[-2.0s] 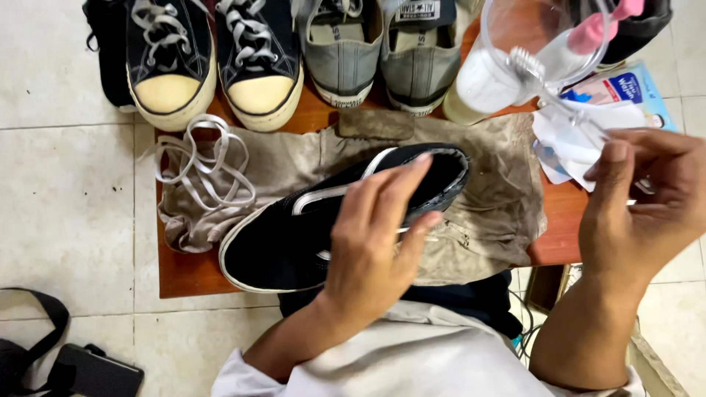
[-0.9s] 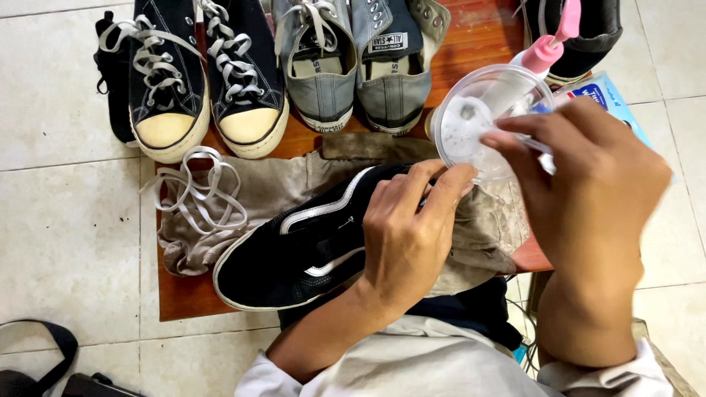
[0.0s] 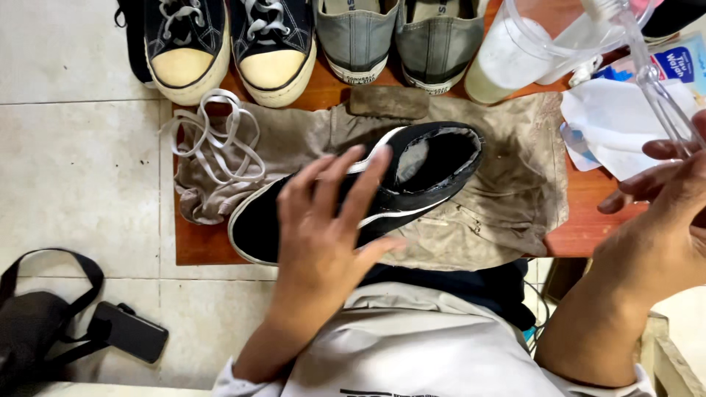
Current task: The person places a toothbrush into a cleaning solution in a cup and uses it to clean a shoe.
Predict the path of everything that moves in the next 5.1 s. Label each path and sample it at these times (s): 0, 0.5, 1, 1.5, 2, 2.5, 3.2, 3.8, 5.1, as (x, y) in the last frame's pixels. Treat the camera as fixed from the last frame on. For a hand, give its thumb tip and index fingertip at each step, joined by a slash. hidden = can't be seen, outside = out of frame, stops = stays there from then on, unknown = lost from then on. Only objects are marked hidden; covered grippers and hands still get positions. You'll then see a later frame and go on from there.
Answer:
clear plastic toothbrush: (653, 86) (639, 96) (499, 213) (502, 227) (524, 222) (476, 225) (514, 215) (506, 207) (543, 203)
black sneaker with white side stripe: (359, 193) (354, 188) (397, 182) (405, 190) (409, 189) (407, 185) stops
left hand: (409, 244)/(382, 157) (373, 245)/(332, 153) (407, 240)/(384, 127) (405, 242)/(395, 183) (430, 206)/(411, 190) (425, 193)/(412, 178) (425, 196)/(414, 178) (422, 195)/(409, 178) (420, 191)/(406, 174)
right hand: outside/(701, 121) (671, 192)/(676, 156) (532, 246)/(529, 236) (526, 228)/(524, 231) (541, 213)/(569, 224) (481, 224)/(506, 225) (532, 206)/(561, 212) (523, 200)/(551, 212) (560, 194)/(585, 208)

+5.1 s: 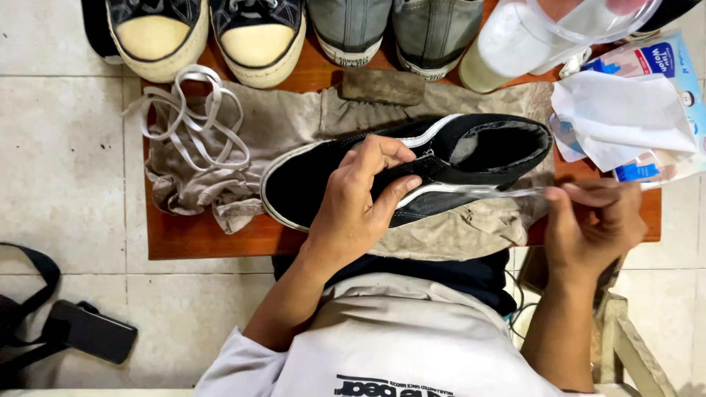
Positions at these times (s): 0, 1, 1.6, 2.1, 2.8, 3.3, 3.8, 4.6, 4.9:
clear plastic toothbrush: (532, 193) (529, 183) (476, 192) (481, 192) (436, 212) (451, 213) (474, 206) (516, 190) (466, 201)
left hand: (417, 180)/(404, 161) (420, 176)/(405, 163) (410, 174)/(411, 162) (398, 182)/(402, 165) (383, 183)/(382, 180) (384, 182)/(385, 179) (386, 182)/(387, 178) (385, 167)/(387, 164) (387, 167)/(386, 166)
right hand: (549, 185)/(572, 199) (552, 175)/(573, 209) (491, 186)/(520, 203) (500, 180)/(540, 191) (447, 203)/(484, 209) (463, 202)/(503, 216) (487, 192)/(522, 211) (534, 175)/(567, 195) (482, 194)/(515, 206)

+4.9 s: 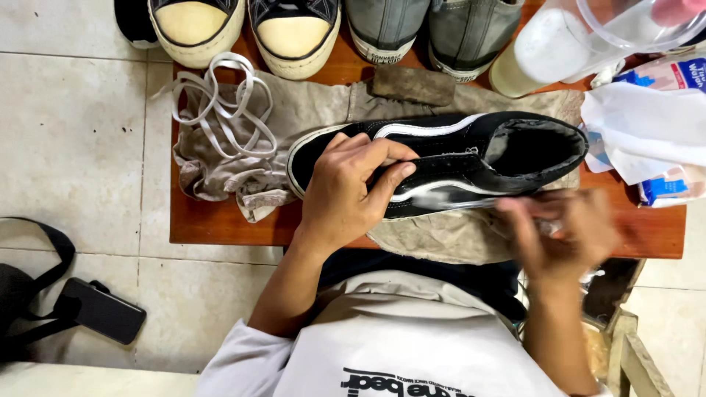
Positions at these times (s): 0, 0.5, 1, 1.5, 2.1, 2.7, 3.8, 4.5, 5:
clear plastic toothbrush: (483, 203) (520, 205) (567, 206) (503, 198) (466, 208) (502, 208) (461, 208) (486, 205) (451, 213)
right hand: (501, 197)/(533, 211) (540, 204)/(568, 213) (587, 192)/(610, 217) (517, 192)/(548, 214) (483, 206)/(508, 212) (520, 202)/(549, 228) (476, 205)/(502, 210) (502, 201)/(533, 213) (461, 215)/(488, 226)

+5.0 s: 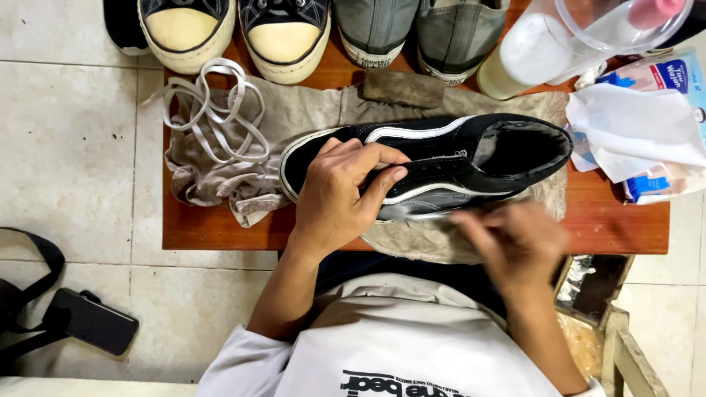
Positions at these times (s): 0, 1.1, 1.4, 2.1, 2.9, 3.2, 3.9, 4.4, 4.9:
clear plastic toothbrush: (443, 215) (544, 205) (497, 205) (501, 198) (691, 80) (646, 92) (689, 83) outside (686, 85)
clear plastic cup: (563, 35) (563, 35) (563, 35) (563, 35) (594, 5) (595, 70) (603, 37) outside (576, 22)
left hand: (402, 167)/(400, 167) (402, 169)/(401, 167) (403, 169)/(402, 166) (403, 166)/(404, 164) (512, 86)/(585, 33) (533, 117)/(571, 117) (504, 109)/(573, 77) (514, 120)/(579, 42) (456, 226)/(468, 202)
right hand: (453, 217)/(480, 228) (563, 194)/(589, 208) (511, 203)/(539, 212) (513, 193)/(552, 213) (705, 95)/outside (652, 76)/(675, 82) outside outside outside

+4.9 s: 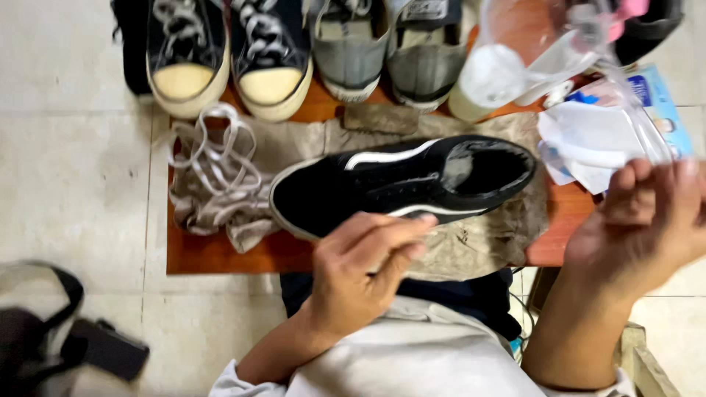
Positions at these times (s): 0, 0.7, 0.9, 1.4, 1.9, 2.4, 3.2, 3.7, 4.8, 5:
clear plastic toothbrush: (631, 105) (381, 241) (369, 243) (397, 256) (366, 230) (372, 239) (359, 228) (379, 238) (402, 247) (409, 237)
black sneaker with white side stripe: (403, 185) (403, 185) (400, 200) (397, 205) (389, 212) (382, 214) (387, 210) (388, 209) (391, 206) (394, 205)
left hand: (417, 245)/(427, 222) (394, 259)/(405, 267) (366, 262)/(383, 265) (378, 274)/(395, 258) (348, 255)/(361, 228) (356, 271)/(369, 239) (342, 255)/(354, 230) (362, 265)/(375, 237) (377, 268)/(400, 247) (382, 266)/(403, 237)
right hand: (687, 161)/(674, 188) (440, 249)/(485, 224) (438, 210)/(469, 201) (460, 211)/(494, 173) (446, 232)/(470, 205) (442, 234)/(465, 215) (471, 222)/(500, 202) (472, 224)/(494, 201) (491, 225)/(509, 199) (490, 231)/(501, 202)

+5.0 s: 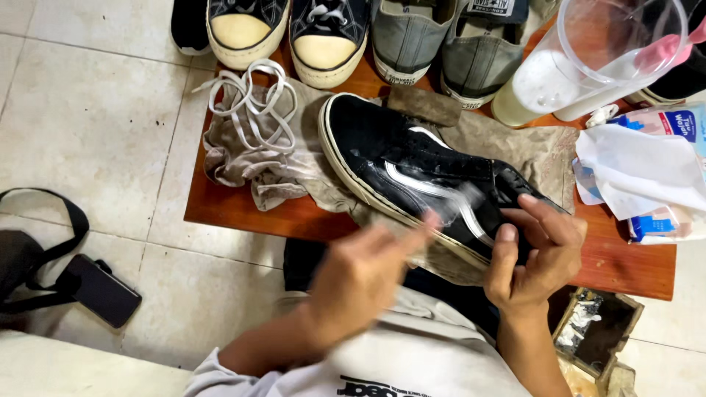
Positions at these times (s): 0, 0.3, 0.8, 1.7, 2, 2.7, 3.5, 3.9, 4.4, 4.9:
clear plastic toothbrush: (435, 221) (432, 203) (434, 211) (422, 223) (415, 227) (366, 193) (403, 225) (384, 200) (385, 226) (364, 208)
black sneaker with white side stripe: (432, 180) (432, 179) (430, 179) (423, 183) (422, 181) (421, 184) stops
left hand: (401, 245)/(430, 217) (408, 228)/(428, 198) (402, 230)/(430, 207) (397, 251)/(418, 219) (392, 256)/(409, 225) (350, 222)/(368, 187) (377, 254)/(397, 223) (367, 231)/(381, 198) (360, 257)/(381, 225) (346, 234)/(363, 204)
right hand: (515, 230)/(532, 204) (526, 238)/(538, 213) (523, 239)/(537, 212) (437, 230)/(466, 176) (446, 224)/(484, 168) (442, 228)/(473, 196) (443, 228)/(483, 188) (443, 231)/(480, 212) (445, 230)/(487, 227) (443, 231)/(488, 230)

